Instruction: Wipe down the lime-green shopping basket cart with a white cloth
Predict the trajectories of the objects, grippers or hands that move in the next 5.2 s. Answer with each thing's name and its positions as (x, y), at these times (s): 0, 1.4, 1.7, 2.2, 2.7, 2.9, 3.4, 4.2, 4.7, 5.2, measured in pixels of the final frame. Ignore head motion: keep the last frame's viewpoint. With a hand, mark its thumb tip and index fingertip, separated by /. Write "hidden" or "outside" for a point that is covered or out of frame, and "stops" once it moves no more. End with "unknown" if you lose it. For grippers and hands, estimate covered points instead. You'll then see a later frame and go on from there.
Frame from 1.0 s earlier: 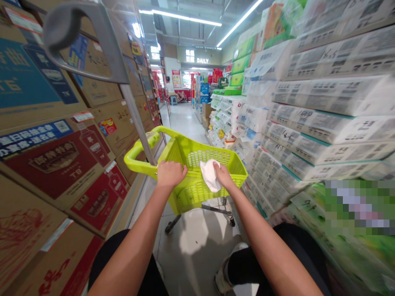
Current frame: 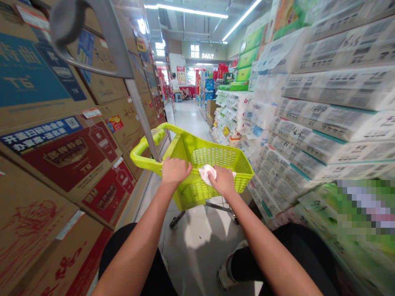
white cloth: (208, 174) (207, 174) (206, 174) (206, 174) (206, 175) (206, 174) (207, 175) (199, 174) (206, 173) (203, 173)
left hand: (190, 164)/(183, 167) (180, 161)/(183, 160) (136, 176)/(141, 166) (125, 166)/(140, 160) (139, 163)/(132, 155) (175, 161)/(175, 153) (188, 165)/(183, 169) (188, 162)/(182, 168) (185, 161)/(180, 168) (187, 161)/(183, 169)
right hand: (209, 172)/(213, 174) (207, 173)/(213, 173) (207, 172)/(212, 172) (207, 172)/(213, 171) (207, 172)/(213, 173) (208, 172)/(213, 173) (208, 173)/(213, 174) (203, 171)/(203, 170) (203, 174)/(207, 172) (203, 166)/(208, 170)

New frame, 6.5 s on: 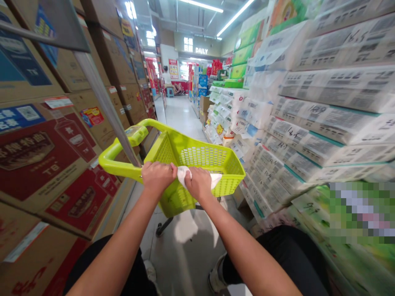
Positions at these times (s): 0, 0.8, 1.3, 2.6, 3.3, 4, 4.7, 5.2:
lime-green shopping basket cart: (183, 168) (182, 170) (182, 169) (187, 169) (191, 171) (192, 171) (203, 177) (198, 174)
white cloth: (188, 175) (216, 179) (180, 174) (209, 172) (221, 170) (236, 167) (231, 170) (272, 160)
left hand: (170, 165)/(166, 174) (140, 159)/(127, 169) (155, 161)/(142, 168) (162, 161)/(153, 171) (168, 168)/(155, 178) (170, 173)/(153, 184) (168, 168)/(170, 152) (190, 177)/(174, 157)
right hand: (191, 173)/(193, 176) (215, 171)/(217, 175) (184, 167)/(184, 172) (209, 165)/(208, 170) (218, 167)/(216, 171) (235, 160)/(234, 167) (234, 160)/(225, 163) (299, 158)/(281, 150)

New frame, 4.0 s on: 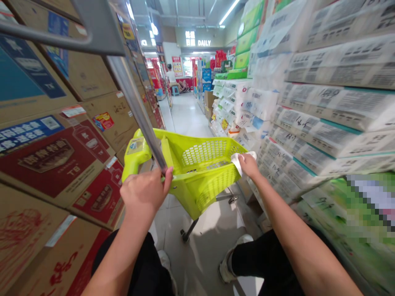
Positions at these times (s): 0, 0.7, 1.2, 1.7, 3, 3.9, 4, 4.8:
lime-green shopping basket cart: (194, 167) (204, 173) (199, 170) (194, 168) (199, 164) (202, 162) (199, 162) (204, 163)
white cloth: (241, 161) (234, 165) (275, 153) (232, 158) (224, 158) (228, 157) (224, 156) (225, 158)
left hand: (170, 169)/(157, 180) (165, 165)/(169, 149) (190, 173)/(174, 153) (185, 183)/(169, 177) (193, 171)/(178, 170) (199, 174)/(179, 172) (195, 171)/(177, 171) (195, 168)/(185, 168)
right hand: (239, 154)/(238, 161) (236, 155)/(229, 158) (304, 149)/(285, 142) (223, 148)/(230, 156) (196, 155)/(196, 154) (200, 147)/(207, 152) (196, 151)/(199, 153) (190, 161)/(195, 159)

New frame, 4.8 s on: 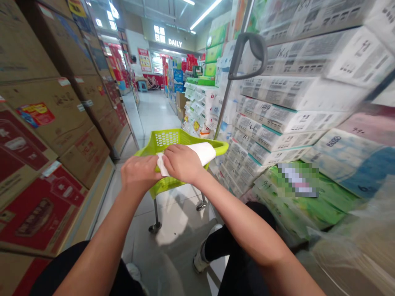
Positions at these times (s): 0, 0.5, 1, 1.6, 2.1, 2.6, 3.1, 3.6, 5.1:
lime-green shopping basket cart: (176, 160) (174, 159) (169, 158) (171, 170) (182, 164) (178, 167) (177, 164) (179, 165) (175, 163)
white cloth: (194, 155) (187, 158) (193, 159) (223, 148) (188, 172) (219, 156) (188, 170) (179, 177) (181, 174)
left hand: (167, 165)/(156, 167) (130, 151)/(147, 158) unknown
right hand: (162, 159)/(167, 158) (169, 162)/(165, 161) (175, 161)/(179, 166) (213, 151)/(218, 156) (165, 175)/(168, 176) (206, 162)/(208, 154) (178, 175)/(180, 163) (157, 190)/(159, 175) (180, 180)/(181, 165)

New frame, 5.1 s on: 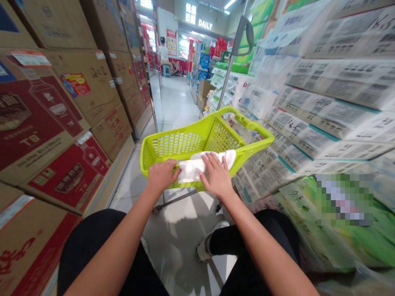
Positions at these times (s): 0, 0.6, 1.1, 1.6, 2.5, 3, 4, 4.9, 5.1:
lime-green shopping basket cart: (199, 152) (197, 155) (195, 156) (202, 156) (202, 162) (194, 154) (187, 150) (186, 146) (186, 145)
white cloth: (204, 165) (232, 157) (254, 147) (223, 162) (231, 156) (217, 170) (211, 165) (202, 176) (186, 184)
left hand: (181, 168)/(174, 168) (179, 167)/(172, 168) (177, 167)/(169, 169) (186, 172)/(179, 172) (175, 169)/(178, 155) (167, 167)/(169, 152) (169, 162)/(171, 151) (167, 163)/(172, 156) (164, 162)/(169, 155)
right hand: (202, 172)/(205, 156) (230, 166)/(234, 150) (260, 149)/(261, 141) (213, 165)/(214, 162) (227, 156)/(222, 149) (216, 178)/(215, 163) (211, 174)/(218, 159) (170, 189)/(168, 182) (184, 181)/(185, 170)

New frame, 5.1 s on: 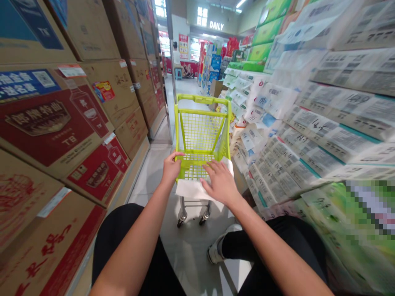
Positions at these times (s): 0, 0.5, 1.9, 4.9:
white cloth: (202, 185) (205, 184) (204, 179) (253, 169)
left hand: (180, 162)/(185, 156) (181, 162)/(184, 153) (185, 157)/(180, 143) (170, 141)/(165, 140)
right hand: (200, 182)/(201, 171) (203, 190)/(205, 182) (196, 180)/(205, 178) (243, 182)/(244, 173)

